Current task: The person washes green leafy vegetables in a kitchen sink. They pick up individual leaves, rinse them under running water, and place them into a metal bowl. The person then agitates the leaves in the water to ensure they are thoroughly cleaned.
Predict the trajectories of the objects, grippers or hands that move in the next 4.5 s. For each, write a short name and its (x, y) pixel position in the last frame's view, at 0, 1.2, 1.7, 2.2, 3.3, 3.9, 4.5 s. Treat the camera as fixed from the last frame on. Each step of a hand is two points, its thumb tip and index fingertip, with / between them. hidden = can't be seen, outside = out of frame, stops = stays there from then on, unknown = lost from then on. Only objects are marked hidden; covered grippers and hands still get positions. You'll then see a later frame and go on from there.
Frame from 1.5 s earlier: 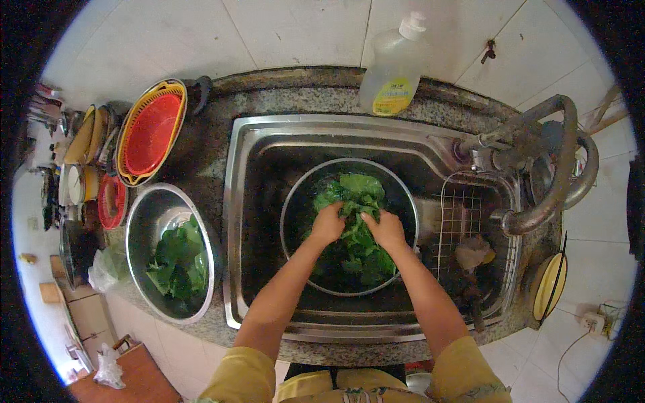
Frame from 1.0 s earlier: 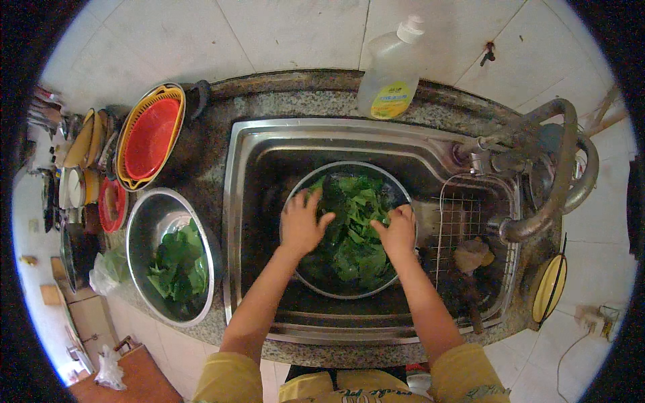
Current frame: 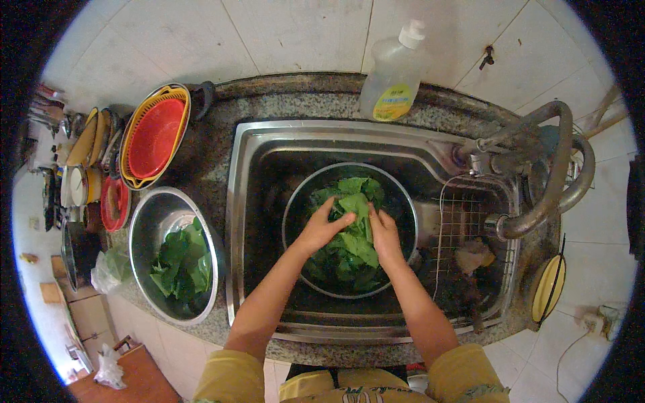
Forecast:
left hand: (344, 209)/(340, 205) (325, 233)/(336, 214) (313, 224)/(314, 193) (340, 240)/(342, 215) (341, 244)/(341, 218) (346, 214)/(352, 207) (332, 246)/(334, 233)
right hand: (371, 208)/(367, 218) (369, 206)/(375, 218) (386, 226)/(390, 207) (364, 236)/(365, 215) (351, 239)/(362, 212) (366, 218)/(362, 224) (357, 220)/(363, 198)

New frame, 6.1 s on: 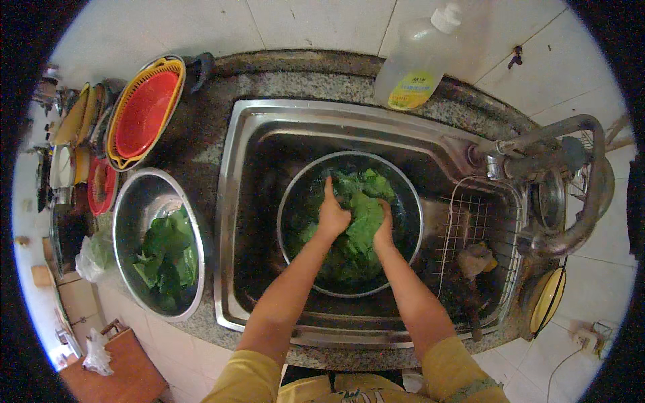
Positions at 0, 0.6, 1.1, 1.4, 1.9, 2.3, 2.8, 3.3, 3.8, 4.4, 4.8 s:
left hand: (344, 212)/(337, 187) (329, 220)/(326, 190) (336, 235)/(340, 209) (344, 212)/(341, 198) (328, 242)/(330, 214) (329, 221)/(342, 203) (326, 212)/(326, 193) (330, 249)/(340, 218) (337, 207)/(322, 195) (335, 231)/(331, 207) (351, 225)/(348, 197)
right hand: (372, 207)/(367, 201) (377, 218)/(384, 200) (364, 218)/(365, 193) (359, 199)/(365, 188) (368, 237)/(376, 224) (357, 219)/(366, 209) (382, 193)/(379, 193) (364, 247)/(366, 217) (381, 203)/(389, 201) (364, 238)/(374, 217) (357, 238)/(362, 210)

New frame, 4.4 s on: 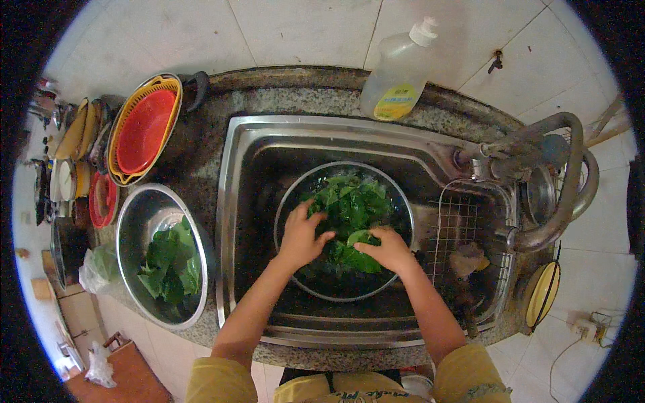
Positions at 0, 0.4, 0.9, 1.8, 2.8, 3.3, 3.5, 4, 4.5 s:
bunch of green leafy vegetables: (350, 222) (349, 225) (350, 239) (351, 218) (351, 230) (348, 234) (356, 236) (350, 230) (344, 227)
left hand: (331, 238)/(327, 215) (346, 233)/(343, 205) (351, 230)/(351, 212) (331, 233)/(331, 216) (351, 221)/(348, 198) (341, 221)/(330, 213) (367, 231)/(359, 223) (324, 221)/(326, 194) (331, 233)/(335, 212)
right hand: (359, 244)/(369, 224) (353, 245)/(357, 217) (361, 215)/(362, 220) (357, 240)/(366, 226) (351, 232)/(360, 211) (355, 210)/(364, 215) (376, 215)/(359, 214) (375, 233)/(385, 216) (356, 233)/(372, 212)

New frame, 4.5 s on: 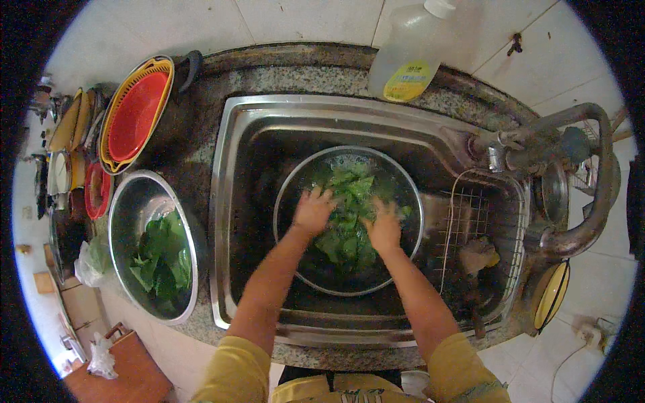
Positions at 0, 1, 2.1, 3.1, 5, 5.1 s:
left hand: (334, 223)/(338, 200) (345, 249)/(348, 208) (346, 219)/(343, 184) (369, 207)/(354, 210) (341, 220)/(339, 186) (343, 224)/(341, 189)
right hand: (360, 222)/(377, 200) (361, 239)/(377, 203) (370, 214)/(368, 186) (381, 202)/(361, 199) (367, 221)/(372, 194) (364, 225)/(368, 197)

